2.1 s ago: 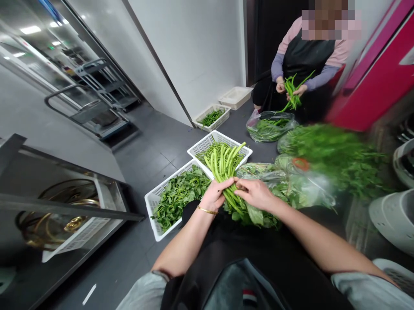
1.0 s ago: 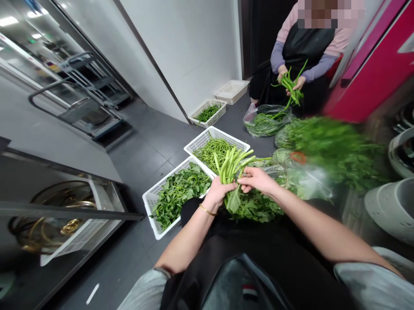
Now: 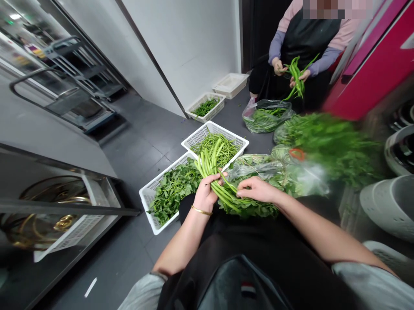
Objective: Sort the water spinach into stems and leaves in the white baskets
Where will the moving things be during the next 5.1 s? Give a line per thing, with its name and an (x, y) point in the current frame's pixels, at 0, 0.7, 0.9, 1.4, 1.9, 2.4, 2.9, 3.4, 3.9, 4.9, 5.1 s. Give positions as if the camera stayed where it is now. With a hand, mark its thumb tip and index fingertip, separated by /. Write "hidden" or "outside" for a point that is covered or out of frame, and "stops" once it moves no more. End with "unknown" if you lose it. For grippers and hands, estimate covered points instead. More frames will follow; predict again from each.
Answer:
bunch of water spinach: (220, 185) (208, 186) (212, 183) (215, 189) (215, 188) (216, 188) (218, 188) (209, 184) (209, 182) (204, 189) (195, 192)
left hand: (222, 176)/(222, 171) (210, 176)/(208, 174) (212, 176)/(210, 172) (215, 181)/(215, 175) (217, 184)/(216, 176) (224, 185)/(223, 185) (222, 185)/(221, 177) (205, 173)/(200, 171) (211, 174)/(206, 173) (204, 180)/(204, 176) (194, 182)/(193, 180)

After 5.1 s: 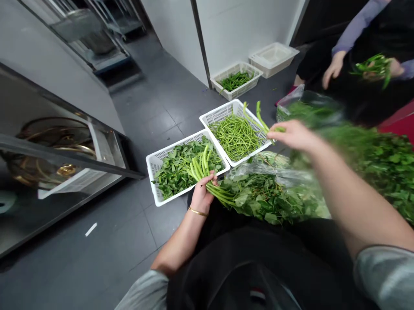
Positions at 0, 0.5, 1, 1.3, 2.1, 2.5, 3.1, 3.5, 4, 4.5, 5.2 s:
bunch of water spinach: (214, 187) (222, 182) (234, 194) (246, 203) (256, 199) (224, 197) (232, 199) (224, 198) (228, 197) (234, 201) (247, 203)
left hand: (216, 175)/(215, 173) (221, 167)/(223, 167) (245, 186)/(242, 179) (256, 207)/(254, 193) (268, 219)/(265, 191) (227, 184)/(226, 174) (227, 175)/(226, 173) (230, 181)/(226, 186) (236, 184)/(233, 189) (241, 188)/(238, 194) (256, 191)/(249, 195)
right hand: (266, 135)/(268, 137) (240, 194)/(239, 194) (273, 201)/(270, 197) (281, 212)/(273, 201) (262, 204)/(266, 205) unknown

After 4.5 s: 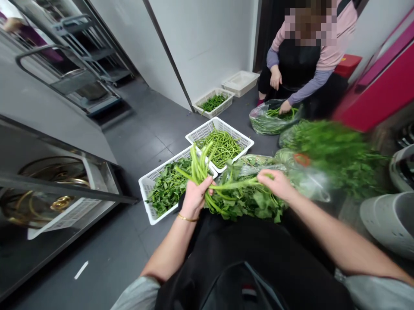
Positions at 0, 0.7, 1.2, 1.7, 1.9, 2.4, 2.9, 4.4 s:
bunch of water spinach: (209, 187) (221, 187) (221, 187) (215, 187) (208, 188) (199, 194) (202, 191) (205, 189)
left hand: (212, 175)/(213, 182) (224, 175)/(223, 182) (231, 183)/(226, 185) (215, 175)/(216, 174) (202, 171)/(204, 172) (176, 167)/(180, 172) (187, 172)/(188, 173) (199, 173)/(199, 175)
right hand: (260, 175)/(262, 183) (268, 173)/(265, 181) (238, 205)/(245, 207) (286, 177)/(290, 186) (303, 181)/(309, 195) (268, 195)/(260, 189) (279, 174)/(275, 178) (289, 174)/(292, 183)

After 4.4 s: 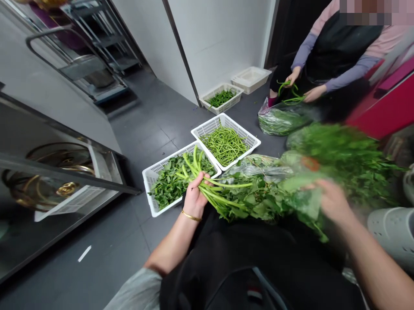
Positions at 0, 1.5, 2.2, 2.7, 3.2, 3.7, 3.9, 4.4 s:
bunch of water spinach: (211, 189) (203, 181) (216, 190) (194, 183) (199, 183) (195, 183) (200, 182) (209, 185)
left hand: (205, 171)/(205, 174) (193, 160)/(193, 164) (214, 173)/(213, 178) (184, 161)/(183, 168) (184, 159)/(183, 167) (187, 163)/(182, 169) (190, 161)/(186, 168) (202, 169)/(197, 173)
right hand: (301, 180)/(303, 189) (266, 193)/(261, 189) (256, 184)/(256, 186) unknown

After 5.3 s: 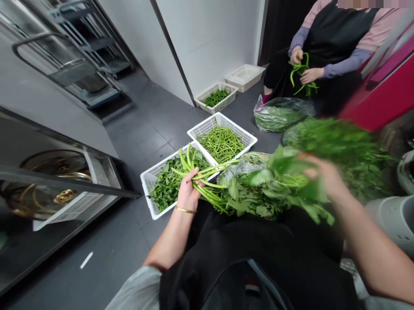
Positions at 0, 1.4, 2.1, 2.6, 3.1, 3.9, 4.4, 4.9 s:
bunch of water spinach: (204, 185) (173, 198) (172, 198) (211, 180) (215, 183) (204, 182) (208, 186) (206, 186)
left hand: (198, 169)/(195, 174) (163, 191)/(161, 192) (158, 190)/(160, 195) (208, 170)/(208, 169) (218, 177)/(219, 176) (205, 178)/(205, 174) (213, 183)/(212, 180) (199, 171)/(198, 169)
right hand: (300, 163)/(297, 169) (252, 152)/(254, 156) (190, 157)/(194, 158) (246, 181)/(242, 176) (266, 178)/(260, 177) (235, 194)/(236, 197) (247, 183)/(247, 181) (292, 148)/(290, 157)

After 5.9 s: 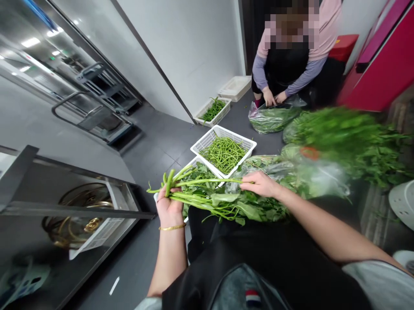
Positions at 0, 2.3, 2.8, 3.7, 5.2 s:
bunch of water spinach: (190, 195) (228, 191) (220, 187) (205, 183) (207, 166)
left hand: (173, 185)/(168, 183) (215, 178)/(219, 173) (205, 174)/(206, 171) (206, 174)/(206, 173) (205, 157)/(210, 157)
right hand: (236, 186)/(243, 193) (244, 185)/(247, 185) (268, 181)/(276, 188) (248, 173)/(247, 163) (223, 147)/(222, 145)

